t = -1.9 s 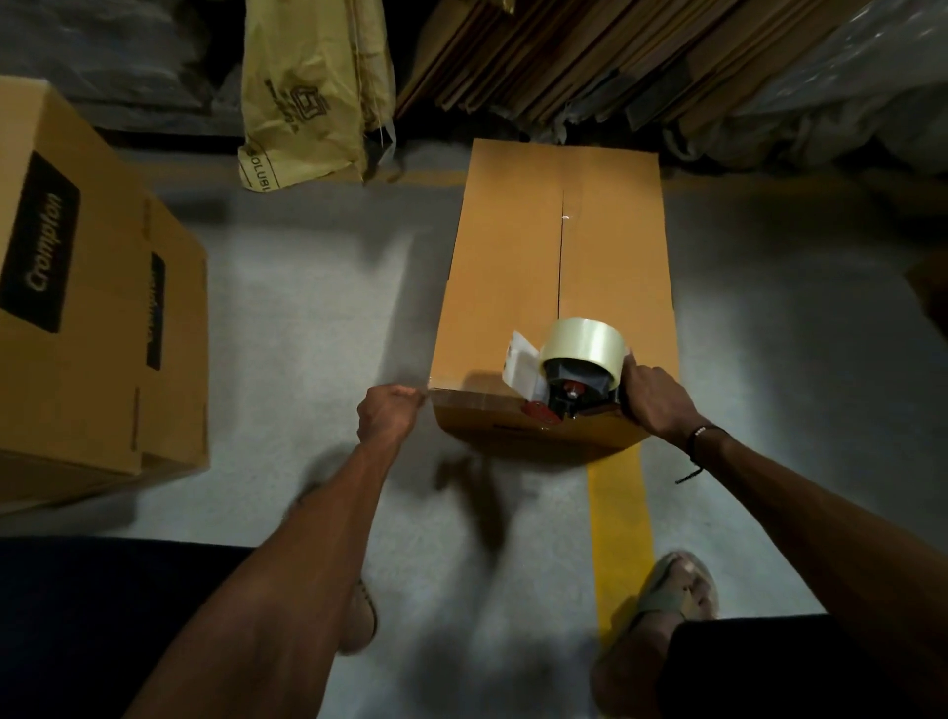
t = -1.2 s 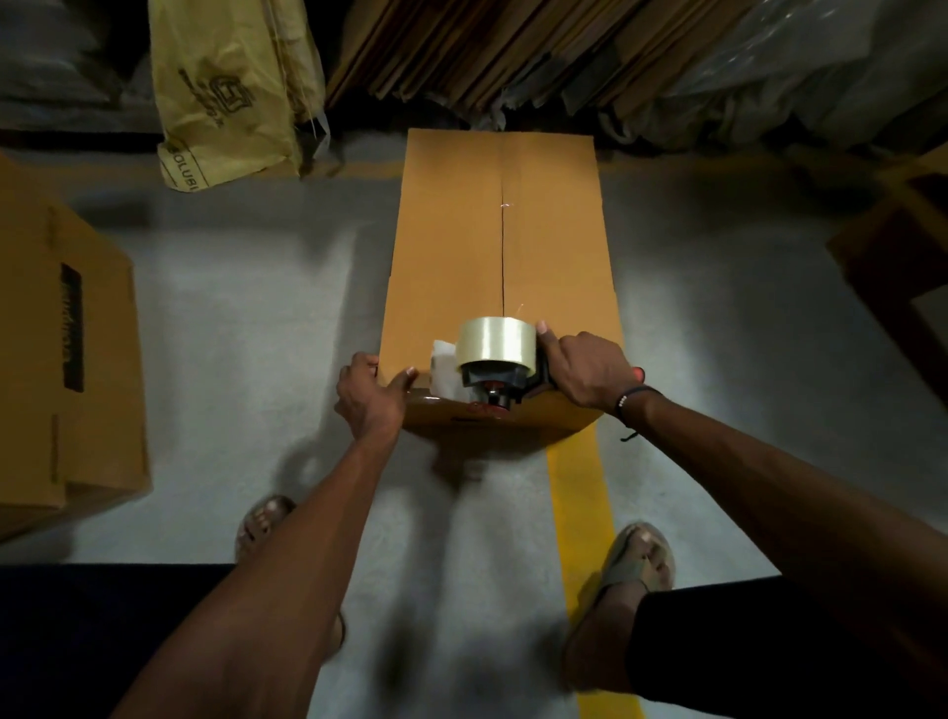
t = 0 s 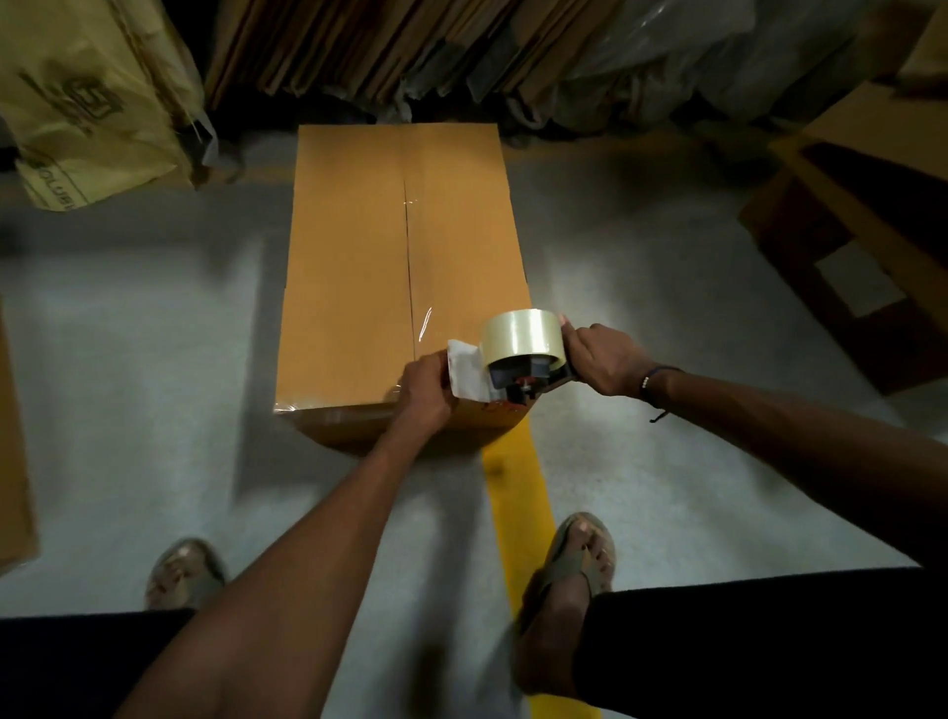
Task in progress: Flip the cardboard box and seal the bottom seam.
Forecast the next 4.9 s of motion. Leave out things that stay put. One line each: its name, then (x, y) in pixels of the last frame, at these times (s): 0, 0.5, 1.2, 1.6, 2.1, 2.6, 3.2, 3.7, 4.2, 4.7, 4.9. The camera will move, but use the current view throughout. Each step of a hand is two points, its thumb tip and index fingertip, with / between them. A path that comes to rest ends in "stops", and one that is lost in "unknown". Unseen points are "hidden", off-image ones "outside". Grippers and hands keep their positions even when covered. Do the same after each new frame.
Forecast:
red and black tape dispenser with clear tape roll: (520, 362) (586, 354) (580, 358) (588, 360) (621, 352) (590, 386) (580, 406) stops
left hand: (456, 379)/(461, 363) (472, 387)/(473, 371) (598, 315)/(511, 336) (605, 321)/(534, 350) (540, 362)/(532, 368) (534, 378)/(531, 365) (485, 384)/(486, 373) (423, 394)/(424, 380) (406, 410)/(419, 380) (414, 414)/(420, 383) (394, 417)/(420, 381)
right hand: (555, 322)/(576, 370) (620, 316)/(638, 362) (606, 315)/(635, 359) (611, 319)/(643, 358) (640, 367)/(642, 401) (593, 418)/(600, 437) (592, 349)/(588, 348) (449, 392)/(444, 379) (445, 395)/(441, 373) (430, 403)/(437, 374) (453, 412)/(438, 372)

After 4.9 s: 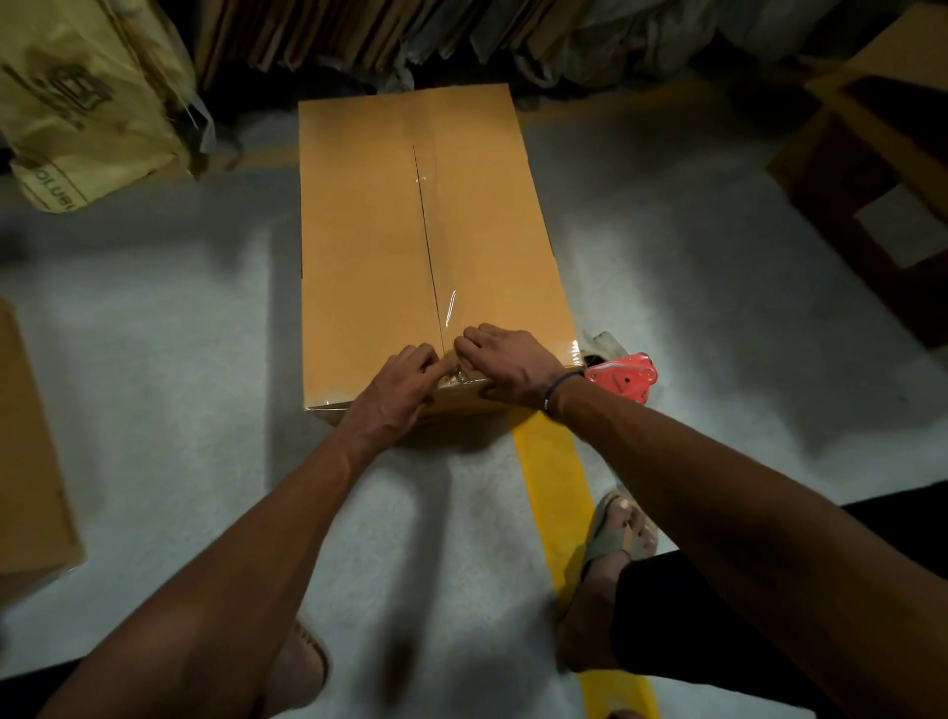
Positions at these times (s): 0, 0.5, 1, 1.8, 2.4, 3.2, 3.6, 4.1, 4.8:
left hand: (427, 405)/(452, 366) (410, 402)/(450, 363) (351, 417)/(339, 366) (304, 422)/(309, 375) (294, 422)/(308, 372) (308, 421)/(305, 362) (384, 410)/(323, 352) (531, 386)/(530, 340) (549, 386)/(567, 343)
right hand: (487, 395)/(469, 355) (497, 378)/(471, 357) (474, 381)/(457, 357) (375, 392)/(353, 365) (375, 393)/(353, 365) (376, 391)/(355, 367) (411, 389)/(402, 361) (589, 360)/(581, 364) (574, 378)/(572, 356)

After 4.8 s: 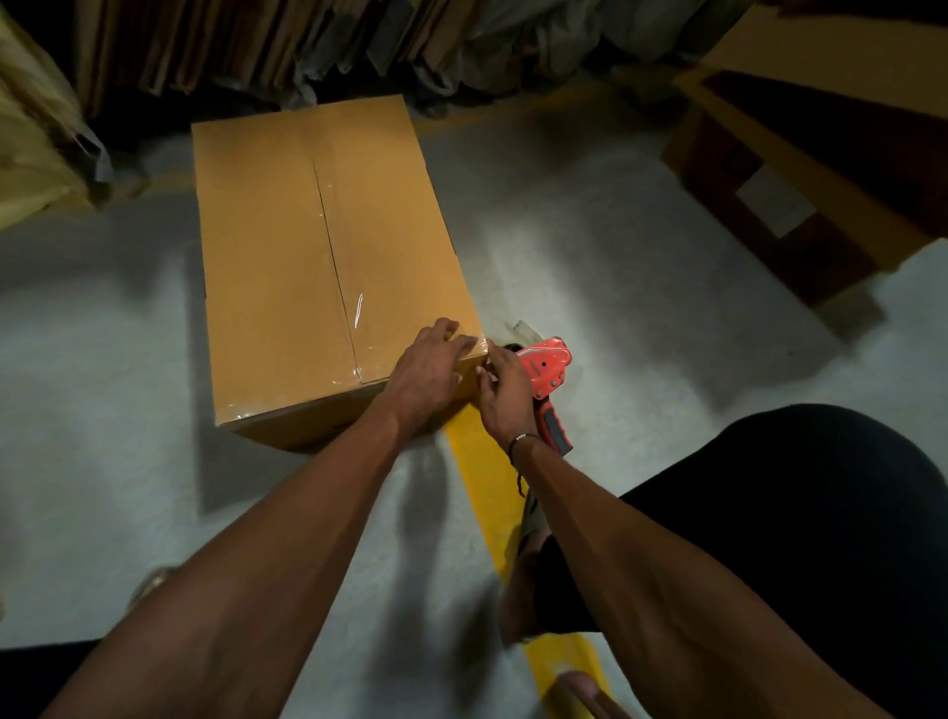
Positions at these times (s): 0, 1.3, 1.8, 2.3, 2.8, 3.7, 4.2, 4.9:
left hand: (457, 376)/(471, 334) (454, 379)/(471, 335) (455, 379)/(470, 333) (452, 385)/(471, 333) (418, 396)/(411, 341) (350, 340)/(332, 297) (335, 345)/(321, 300) (368, 367)/(344, 330)
right hand: (483, 367)/(481, 346) (495, 362)/(488, 361) (491, 363)/(500, 360) (486, 360)/(488, 376) (436, 337)/(489, 317) (364, 339)/(368, 303) (359, 357)/(369, 329) (351, 334)/(361, 302)

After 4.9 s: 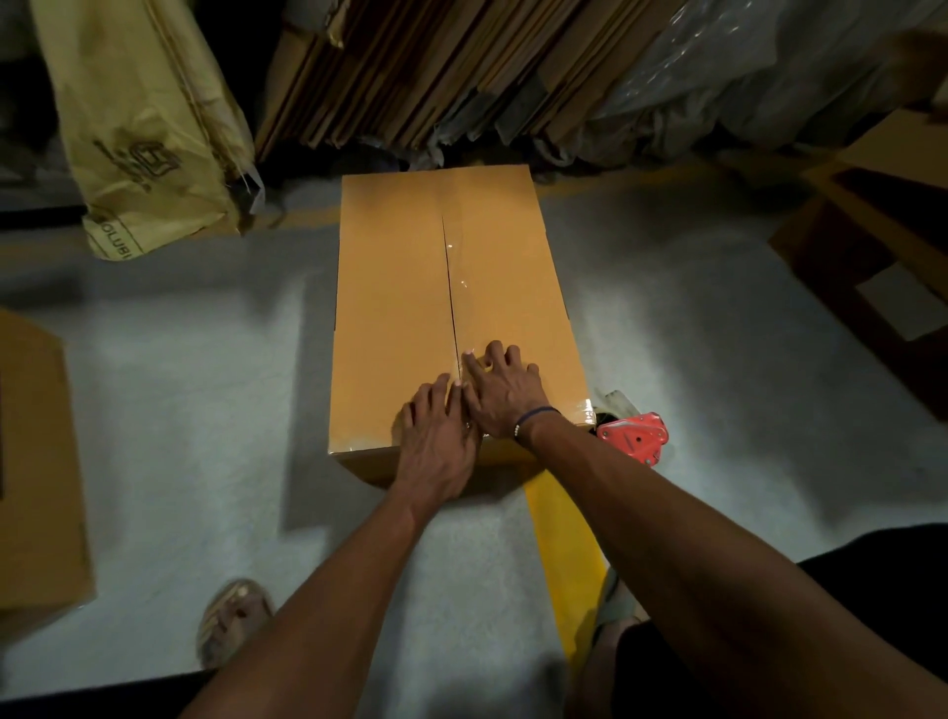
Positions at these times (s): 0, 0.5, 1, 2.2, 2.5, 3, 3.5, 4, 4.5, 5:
plain brown cardboard box: (453, 316) (453, 316) (453, 316) (453, 316) (451, 319) (398, 355) (397, 358) (395, 337) (406, 355) (449, 373)
left hand: (478, 420)/(457, 379) (471, 443)/(444, 379) (456, 447)/(436, 377) (431, 421)/(403, 377) (385, 427)/(343, 387) (467, 501)/(420, 475) (341, 450)/(301, 448) (284, 410)/(221, 392) (375, 489)/(307, 503) (446, 531)/(427, 531)
right hand: (463, 383)/(473, 353) (458, 382)/(470, 356) (455, 371)/(463, 348) (522, 412)/(542, 379) (530, 404)/(581, 378) (484, 423)/(561, 396) (489, 453)/(550, 409) (518, 382)/(565, 343) (429, 447)/(509, 419) (496, 497)/(546, 482)

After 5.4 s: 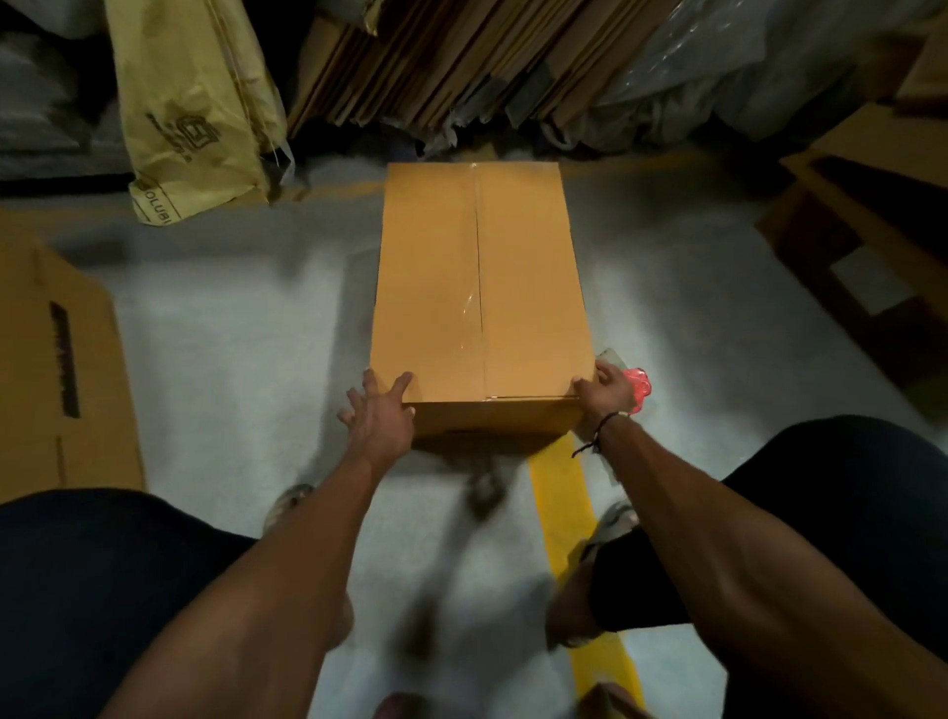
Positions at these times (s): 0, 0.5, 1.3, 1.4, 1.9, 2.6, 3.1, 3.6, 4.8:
red and black tape dispenser with clear tape roll: (634, 388) (634, 388) (624, 382) (627, 377) (672, 304) (570, 263) (563, 325) (532, 348) (537, 355)
left hand: (407, 410)/(405, 375) (439, 391)/(420, 379) (553, 397)/(561, 353) (554, 398)/(563, 352) (512, 415)/(502, 362) (462, 451)/(469, 434) (451, 373)/(475, 388) (407, 397)/(429, 391) (352, 403)/(335, 403)
right hand: (573, 383)/(588, 370) (594, 357)/(608, 354) (622, 385)/(612, 417) (628, 384)/(620, 420) (733, 311)/(675, 359) (626, 268)/(560, 330) (618, 301)/(579, 394) (582, 306)/(556, 412) (576, 339)/(565, 363)

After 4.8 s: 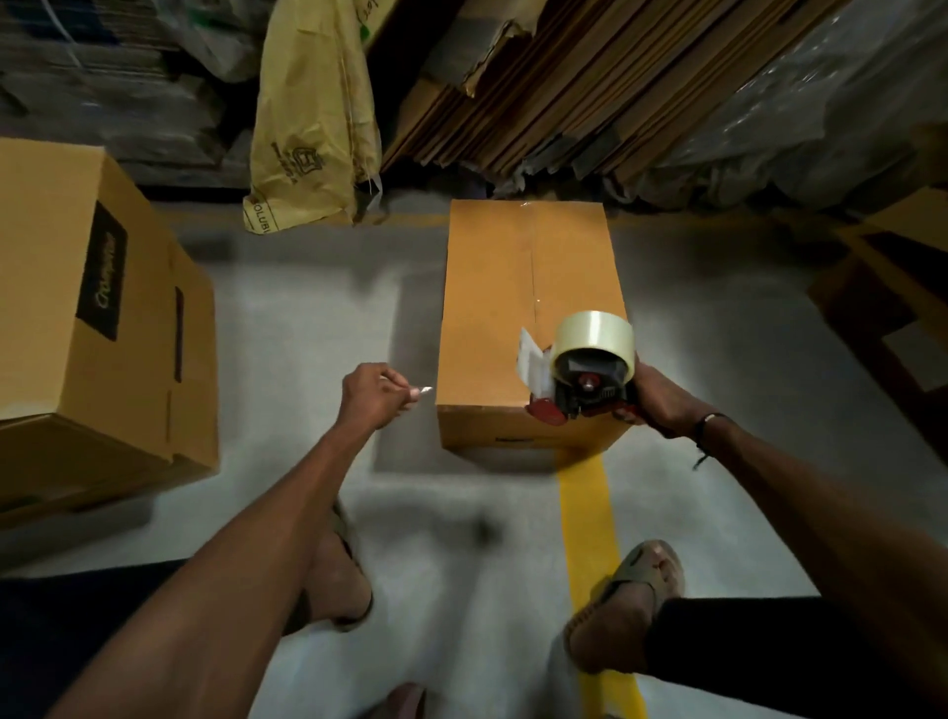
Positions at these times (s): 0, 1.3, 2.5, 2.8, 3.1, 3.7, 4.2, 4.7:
red and black tape dispenser with clear tape roll: (584, 375) (560, 388) (638, 388) (637, 388) (637, 387) (683, 396) (679, 396) (698, 376)
left hand: (416, 396)/(402, 393) (412, 403)/(409, 397) (470, 395)/(444, 403) (517, 386)/(526, 373) (581, 396)/(583, 385) (591, 400)/(595, 394) (726, 362)/(634, 375) (711, 358)/(633, 377)
right hand: (620, 366)/(607, 388) (597, 354)/(604, 412) (668, 349)/(680, 398) (669, 349)/(684, 397) (671, 352)/(684, 398) (718, 361)/(736, 406) (707, 360)/(722, 401) (734, 347)/(754, 385)

